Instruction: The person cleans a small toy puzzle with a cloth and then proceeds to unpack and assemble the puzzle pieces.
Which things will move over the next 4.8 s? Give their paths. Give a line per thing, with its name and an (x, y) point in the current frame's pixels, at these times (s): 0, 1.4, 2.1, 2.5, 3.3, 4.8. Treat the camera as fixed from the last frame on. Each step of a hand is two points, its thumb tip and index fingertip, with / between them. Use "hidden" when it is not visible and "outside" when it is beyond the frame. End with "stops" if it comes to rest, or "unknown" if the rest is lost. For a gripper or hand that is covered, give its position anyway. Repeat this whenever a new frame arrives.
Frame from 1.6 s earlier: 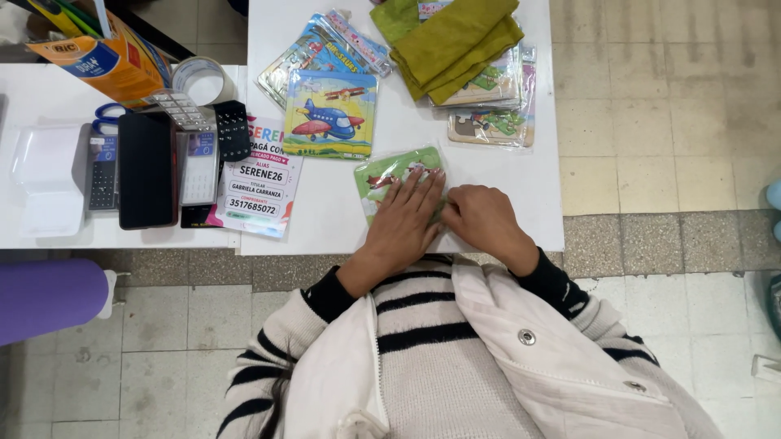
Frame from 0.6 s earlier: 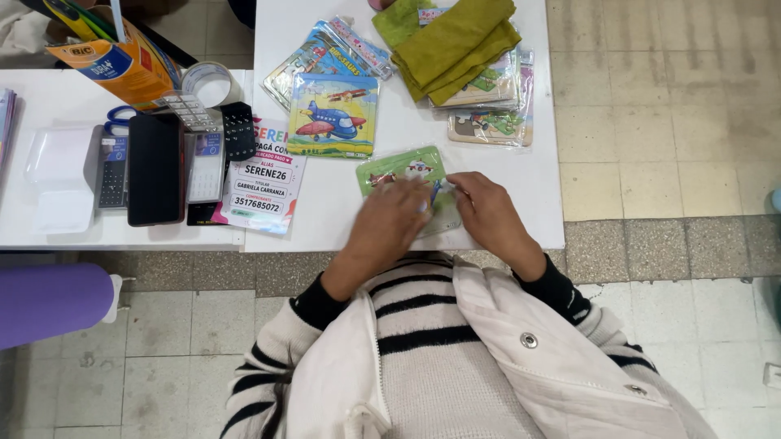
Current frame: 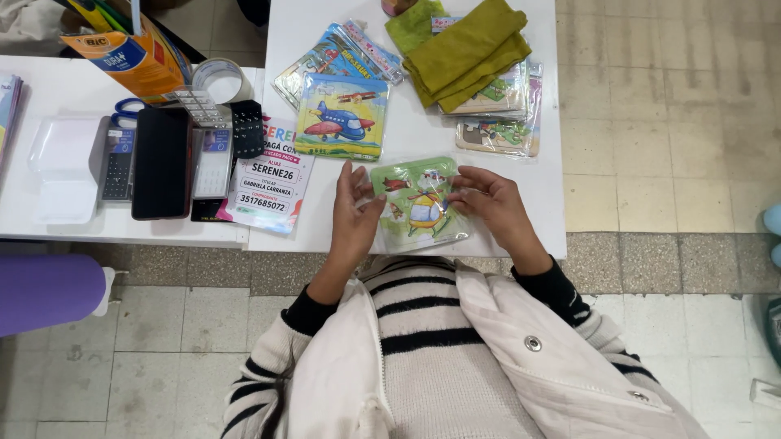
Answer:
green puzzle frame board: (420, 205) (439, 187) (466, 166) (453, 189) (421, 188) (420, 173)
clear plastic wrapper: (417, 205) (419, 187) (356, 160) (348, 117) (335, 119) (335, 119)
bunch of helicopter puzzle pieces: (423, 211) (441, 195) (468, 175) (456, 198) hidden hidden
left hand: (382, 198)/(349, 163) (376, 187)/(368, 190) (315, 139)/(329, 138) (314, 125)/(313, 118) (367, 203)/(380, 183) (369, 189)/(372, 170)
right hand: (466, 190)/(461, 168) (485, 177)/(476, 178) (514, 159)/(510, 156) (499, 172)/(494, 165) (470, 192)/(463, 184) (469, 171)/(463, 147)

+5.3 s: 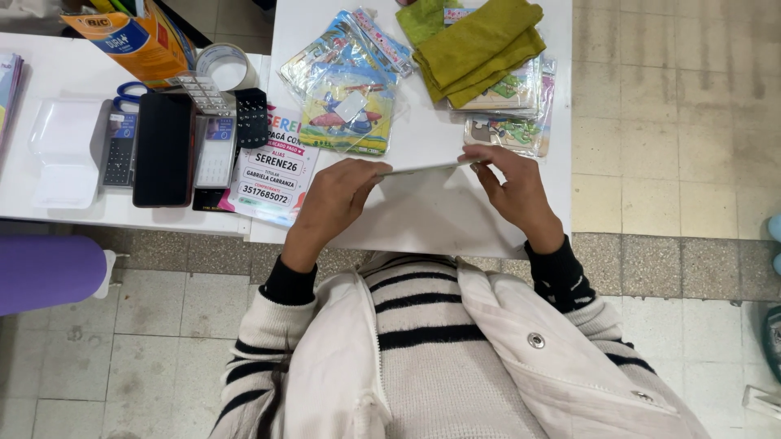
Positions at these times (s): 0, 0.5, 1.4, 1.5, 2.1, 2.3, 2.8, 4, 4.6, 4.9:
green puzzle frame board: (425, 168) (428, 197) (421, 162) (421, 161) (414, 156) (411, 169) (373, 129) (405, 166) (388, 156) (389, 156)
bunch of helicopter puzzle pieces: hidden hidden (425, 172) (427, 170) (425, 179) (430, 178) (441, 187) (448, 197) stops
left hand: (376, 182)/(385, 166) (372, 200)/(386, 193) (379, 184)/(383, 177) (387, 186)/(384, 180) (392, 176)/(395, 161) (392, 177)/(389, 160) (351, 155)/(341, 144) (409, 186)/(415, 169) (400, 195)/(401, 165) (413, 198)/(412, 167)
right hand: (475, 168)/(468, 144) (471, 190)/(449, 181) (465, 175)/(471, 130) (459, 173)/(470, 122) (418, 197)/(430, 142) (436, 186)/(430, 150) (441, 227)/(440, 159) (437, 192)/(443, 148) (436, 187)/(435, 155) (433, 190)/(424, 175)

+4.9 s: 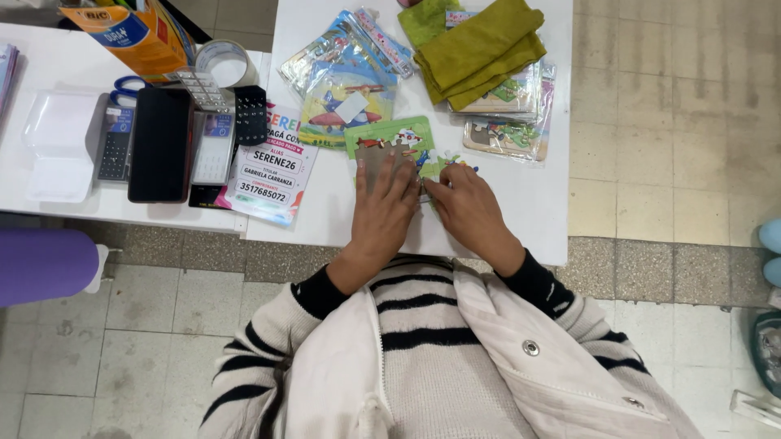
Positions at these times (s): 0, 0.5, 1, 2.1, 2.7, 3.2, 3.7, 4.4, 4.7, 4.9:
green puzzle frame board: (392, 163) (395, 164) (396, 161) (396, 169) (396, 169) (397, 171) (401, 181) (401, 173) stops
left hand: (415, 205)/(415, 175) (412, 206)/(415, 182) (412, 206)/(416, 181) (423, 199)/(412, 155) (420, 204)/(400, 158) (423, 203)/(417, 160) (419, 214)/(406, 167) (425, 208)/(413, 174) (427, 209)/(395, 154) (428, 210)/(387, 150)
right hand: (435, 198)/(426, 184) (416, 172)/(415, 139) (420, 175)/(415, 146) (429, 167)/(418, 141) (423, 173)/(415, 153) (422, 172)/(416, 144) (457, 199)/(455, 185) (434, 164)/(422, 144) (418, 161)/(407, 138) (420, 162)/(404, 138)

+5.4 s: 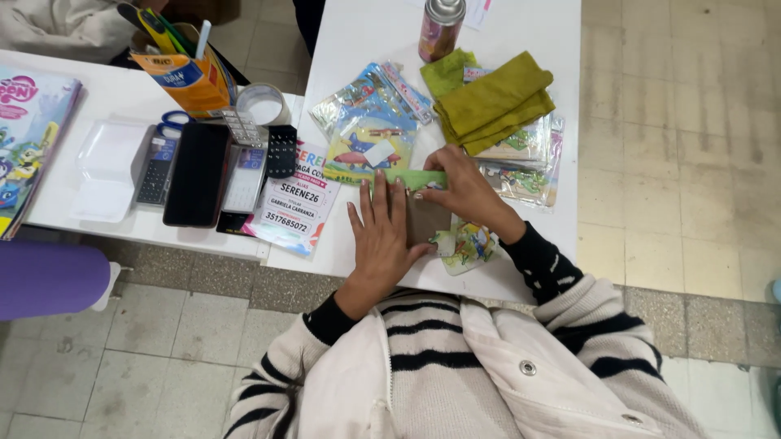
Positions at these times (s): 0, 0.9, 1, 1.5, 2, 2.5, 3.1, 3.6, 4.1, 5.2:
green puzzle frame board: (410, 212) (452, 195) (450, 199) (444, 206) (446, 168) (457, 177) (449, 169) (453, 173) (450, 181) (427, 197)
left hand: (430, 250)/(395, 182) (415, 193)/(401, 165) (411, 194)/(402, 154) (408, 201)/(404, 174) (411, 211)/(401, 190) (418, 224)/(429, 196) (410, 213)/(412, 190) (417, 218)/(418, 193) (422, 221)/(423, 199) (400, 201)/(401, 179)
right hand: (421, 195)/(430, 169) (458, 194)/(461, 183) (463, 185)/(469, 174) (460, 174)/(480, 154) (426, 224)/(427, 195) (444, 212)/(443, 203) (448, 207)/(443, 187) (447, 203)/(443, 192) (454, 193)/(447, 196) (437, 187)/(435, 162)

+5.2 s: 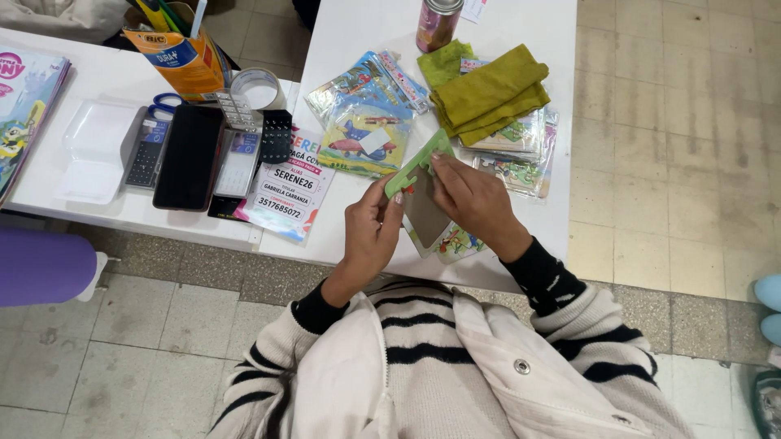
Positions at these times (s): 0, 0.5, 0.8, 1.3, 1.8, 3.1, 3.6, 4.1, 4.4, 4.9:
green puzzle frame board: (427, 191) (429, 194) (433, 197) (417, 213) (397, 188) (415, 202) (408, 226) (345, 186) (380, 234) (410, 244)
bunch of helicopter puzzle pieces: (458, 240) (458, 240) (458, 240) (458, 240) (458, 240) (458, 240) (458, 240) (445, 230) (461, 225) (495, 229)
left hand: (401, 195)/(402, 174) (397, 193)/(399, 170) (400, 197)/(395, 167) (384, 188)/(388, 167) (358, 172)/(361, 157) (378, 187)/(381, 169) (389, 191)/(380, 163) (300, 169)/(292, 150) (351, 195)/(347, 173) (399, 216)/(388, 185)
right hand: (437, 182)/(436, 157) (439, 184)/(432, 168) (437, 184)/(429, 172) (439, 194)/(428, 184) (442, 210)/(444, 195) (440, 179)/(449, 143) (440, 199)/(442, 181) (431, 263)/(421, 225) (446, 247)/(438, 217) (478, 246)/(483, 213)

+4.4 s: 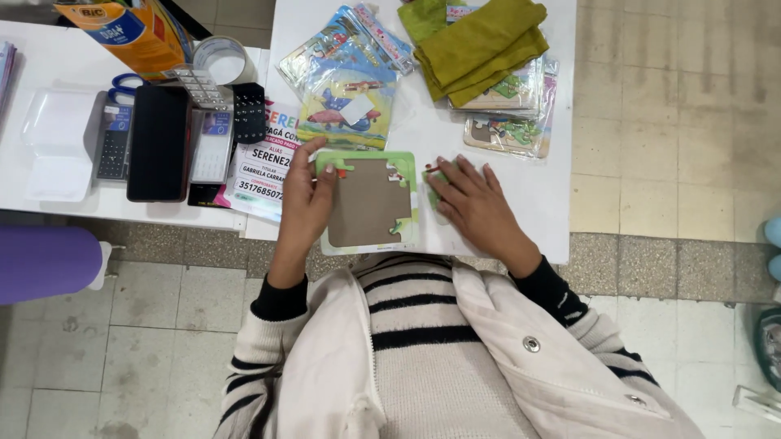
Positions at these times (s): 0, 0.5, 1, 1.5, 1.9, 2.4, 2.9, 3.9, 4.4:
green puzzle frame board: (367, 202) (401, 209) (403, 202) stops
bunch of helicopter puzzle pieces: (444, 189) (475, 188) (484, 187) (497, 181) (491, 186) (500, 181) (512, 162) (505, 163) (499, 162)
left hand: (332, 163)/(325, 139) (387, 181)/(372, 148) (403, 187)/(395, 160) (467, 218)/(478, 162) (470, 210)/(478, 151) (478, 175)/(490, 139) (481, 150)/(482, 134) (483, 149)/(477, 140) (477, 143)/(469, 131)
right hand: (440, 208)/(429, 177) (473, 204)/(475, 169) (482, 196)/(494, 165) (480, 192)/(498, 148) (483, 193)/(495, 156) (496, 171)/(502, 161) (508, 156)/(516, 135) (502, 157)/(506, 150) (508, 153)/(510, 147)

